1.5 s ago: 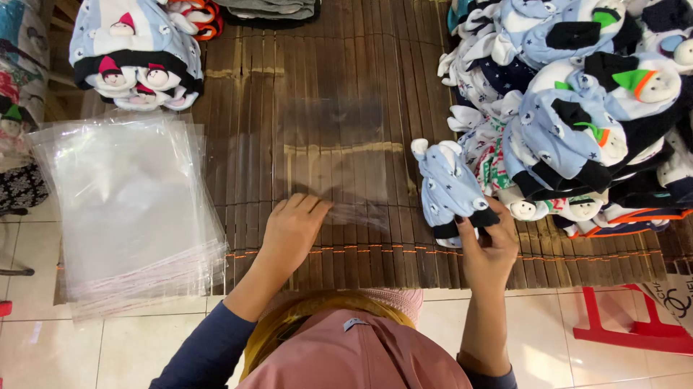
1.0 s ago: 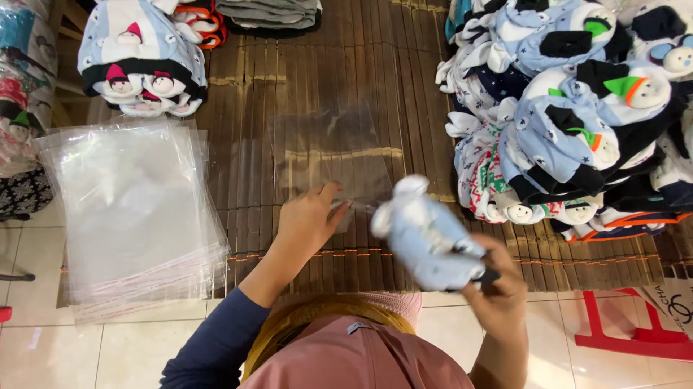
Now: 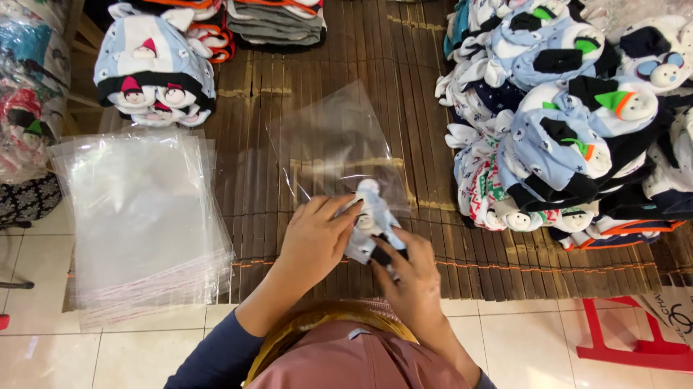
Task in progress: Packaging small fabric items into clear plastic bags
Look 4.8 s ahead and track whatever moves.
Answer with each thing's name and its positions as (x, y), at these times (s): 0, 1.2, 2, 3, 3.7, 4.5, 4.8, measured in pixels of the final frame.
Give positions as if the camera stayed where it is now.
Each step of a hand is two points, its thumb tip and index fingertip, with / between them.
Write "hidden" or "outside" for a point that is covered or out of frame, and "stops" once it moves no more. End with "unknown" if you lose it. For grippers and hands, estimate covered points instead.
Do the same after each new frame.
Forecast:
light blue baby hat set with green snowman: (374, 225) (366, 210) (363, 207) (329, 185) (345, 193) stops
clear plastic bag: (338, 149) (359, 137) (342, 145) (296, 143) (288, 149) (308, 142) (317, 151)
left hand: (350, 226)/(359, 204) (320, 201)/(326, 164) (332, 191)/(335, 185) (312, 208)/(321, 180) (331, 221)/(331, 197) (355, 217)/(362, 190) (325, 240)/(300, 202)
right hand: (376, 261)/(377, 238) (376, 231)/(382, 215) (371, 234)/(375, 224) (341, 214)/(339, 196) (386, 203)/(398, 185) (391, 212)/(403, 199) (395, 217)/(395, 176)

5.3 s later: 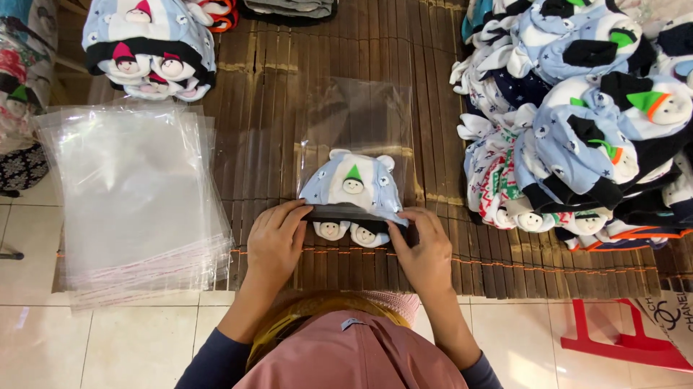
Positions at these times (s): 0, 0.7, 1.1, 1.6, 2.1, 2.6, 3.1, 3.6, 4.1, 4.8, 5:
light blue baby hat set with green snowman: (353, 194) (349, 187) (351, 186) (353, 186) (352, 184) (348, 176) (349, 179) (347, 175) (345, 170) (342, 168) (335, 161)
clear plastic bag: (355, 149) (359, 139) (361, 138) (361, 143) (356, 144) (340, 140) (344, 142) (341, 137) (336, 133) stops
left hand: (303, 219)/(311, 204) (301, 214)/(306, 208) (313, 221)/(312, 219) (310, 214)/(312, 204) (319, 216)/(322, 204) (320, 211)/(317, 205) (317, 204)/(315, 201) (317, 200)/(322, 192) (319, 207)/(328, 197) (309, 216)/(311, 186) (299, 204)/(304, 182)
right hand: (388, 224)/(397, 215) (396, 220)/(400, 215) (404, 210)/(408, 209) (384, 235)/(390, 222) (333, 255)/(333, 219) (323, 254)/(330, 215) (339, 247)/(345, 206) (347, 227)/(361, 192) (327, 231)/(332, 201) (388, 208)/(394, 154) (383, 188)/(379, 162)

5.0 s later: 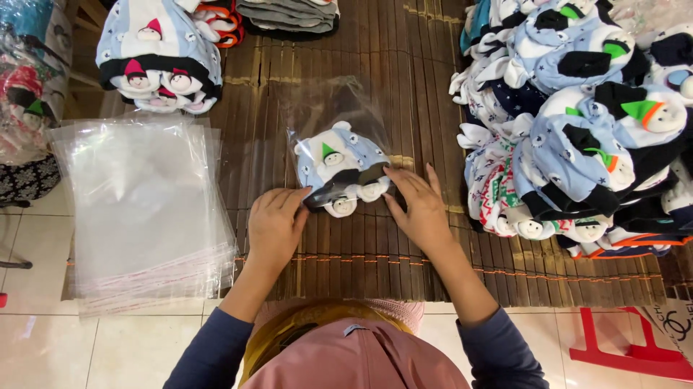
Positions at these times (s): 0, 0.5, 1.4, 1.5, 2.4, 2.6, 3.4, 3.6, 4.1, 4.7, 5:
light blue baby hat set with green snowman: (340, 169) (350, 182) (351, 190) (354, 192) (353, 178) (350, 173) (342, 162) (340, 161) (341, 148) (338, 143) (335, 143)
clear plastic bag: (336, 143) (350, 153) (356, 168) (358, 169) (348, 171) (344, 169) (340, 157) (339, 156) (341, 163) (340, 158) (338, 157)
left hand: (304, 211)/(309, 189) (308, 216)/(306, 203) (300, 224)/(302, 221) (303, 224)/(304, 221) (310, 236)/(310, 234) (307, 233)/(306, 224) (376, 226)/(387, 200) (358, 215)/(371, 190) (334, 228)/(345, 204) stops
right hand: (387, 195)/(383, 169) (394, 221)/(394, 218) (320, 251)/(324, 217) (326, 245)/(326, 213) (362, 238)/(345, 201) (357, 240)/(353, 201) (345, 236)/(358, 204) (342, 244)/(350, 211) (323, 223)/(320, 184) (343, 201)/(358, 162) (337, 220)/(347, 176)

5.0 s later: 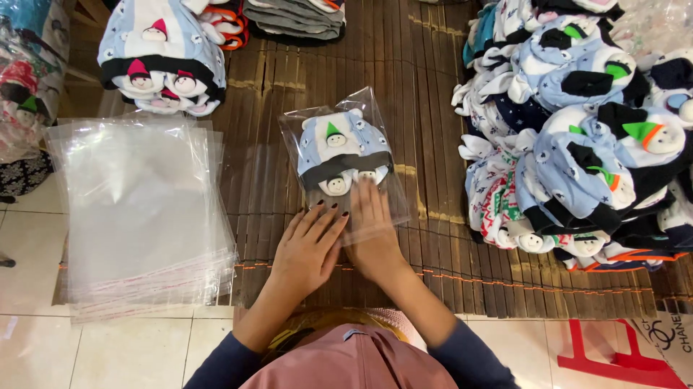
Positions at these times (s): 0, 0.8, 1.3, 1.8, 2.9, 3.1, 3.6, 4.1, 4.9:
light blue baby hat set with green snowman: (341, 150) (341, 151) (345, 170) (348, 162) (356, 163) (357, 169) (356, 160) (389, 113) (413, 37)
clear plastic bag: (344, 164) (345, 171) (346, 190) (347, 182) (356, 165) (357, 169) (357, 160) (390, 112) (414, 36)
left hand: (340, 238)/(349, 213) (299, 203)/(301, 198) (290, 223)/(293, 210) (291, 205)/(294, 198) (311, 201)/(302, 169) (308, 180)/(304, 173) (308, 180)/(310, 166) (345, 129)/(348, 117) (306, 236)/(309, 202)
right hand: (340, 227)/(352, 184) (406, 187)/(404, 185) (401, 215)/(398, 216) (413, 201)/(406, 200) (403, 195)/(415, 190) (405, 199)/(411, 185) (391, 182)/(401, 166) (425, 133)/(440, 119) (440, 59)/(456, 38)

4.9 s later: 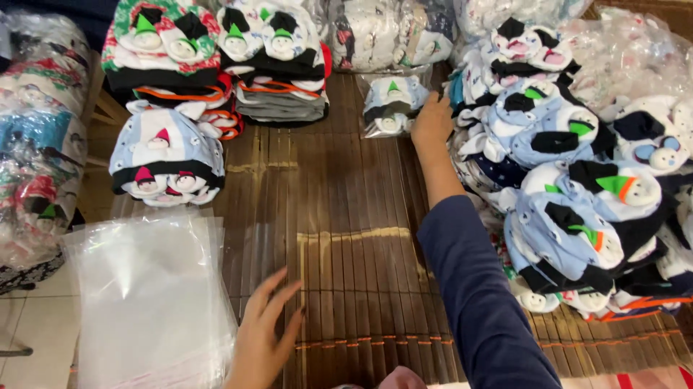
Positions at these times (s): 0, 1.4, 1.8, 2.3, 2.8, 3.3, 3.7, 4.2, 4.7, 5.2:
light blue baby hat set with green snowman: (393, 104) (414, 98) (414, 107) stops
clear plastic bag: (393, 103) (412, 98) (412, 110) stops
white star-print baby hat with ears: (269, 39) (269, 39) (269, 39) (269, 39) (267, 19) (328, 52) (362, 257) (363, 271) stops
white baby bootie with snowman: (236, 35) (236, 35) (236, 35) (236, 35) (236, 26) (293, 166) (340, 282) (346, 302) (345, 297) (341, 297)
white baby bootie with snowman: (281, 36) (281, 36) (281, 36) (281, 36) (285, 19) (339, 152) (381, 258) (383, 273) stops
left hand: (300, 319)/(300, 285) (280, 337)/(282, 313) (283, 341)/(285, 318) (258, 350)/(258, 326) (252, 353)/(254, 331) (261, 355)/(263, 332) (315, 355)/(318, 323) (354, 330)/(351, 303) (353, 317)/(356, 296) (338, 313)/(344, 294)
right hand: (421, 120)/(433, 100) (359, 118)/(376, 94) (294, 84)/(295, 45) (306, 65)/(296, 27) (271, 46)/(258, 29) (361, 36)/(351, 25) (377, 301)/(359, 281) (396, 287)/(406, 270) (395, 288)/(395, 282) (369, 307)/(385, 275)

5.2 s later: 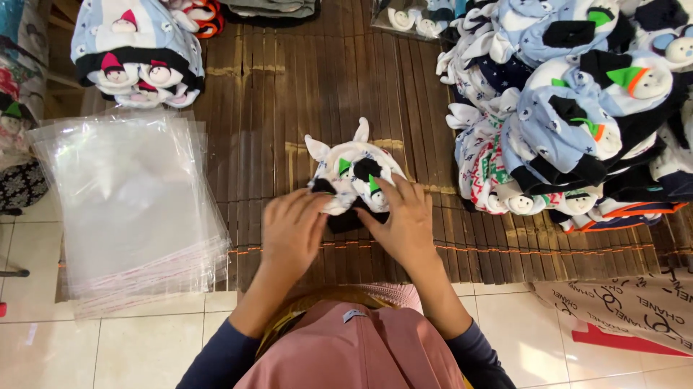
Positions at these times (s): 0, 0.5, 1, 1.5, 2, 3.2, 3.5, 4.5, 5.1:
white star-print baby hat with ears: (353, 176) (353, 176) (361, 179) (364, 178) (365, 178) (365, 183) (361, 175) (362, 185) (361, 181)
white baby bootie with snowman: (330, 194) (274, 201) (274, 208) (274, 208) (274, 208) (274, 208) (274, 208) (402, 210) (389, 227)
white baby bootie with snowman: (371, 182) (372, 176) (436, 189) (383, 201) (398, 203) stops
left hand: (328, 215)/(333, 195) (315, 244)/(317, 210) (354, 204)/(352, 195) (360, 189)/(362, 186) (369, 204)/(366, 201) (374, 218)/(373, 209) (376, 259)/(370, 261) (363, 230)/(353, 219) (356, 226)/(347, 216)
right hand: (358, 212)/(375, 182) (375, 197)/(378, 179) (444, 213)/(441, 195) (388, 211)/(388, 196) (389, 217)/(405, 200) (415, 195)/(418, 194) (316, 228)/(324, 201) (407, 233)/(406, 227) (402, 245)/(391, 236)

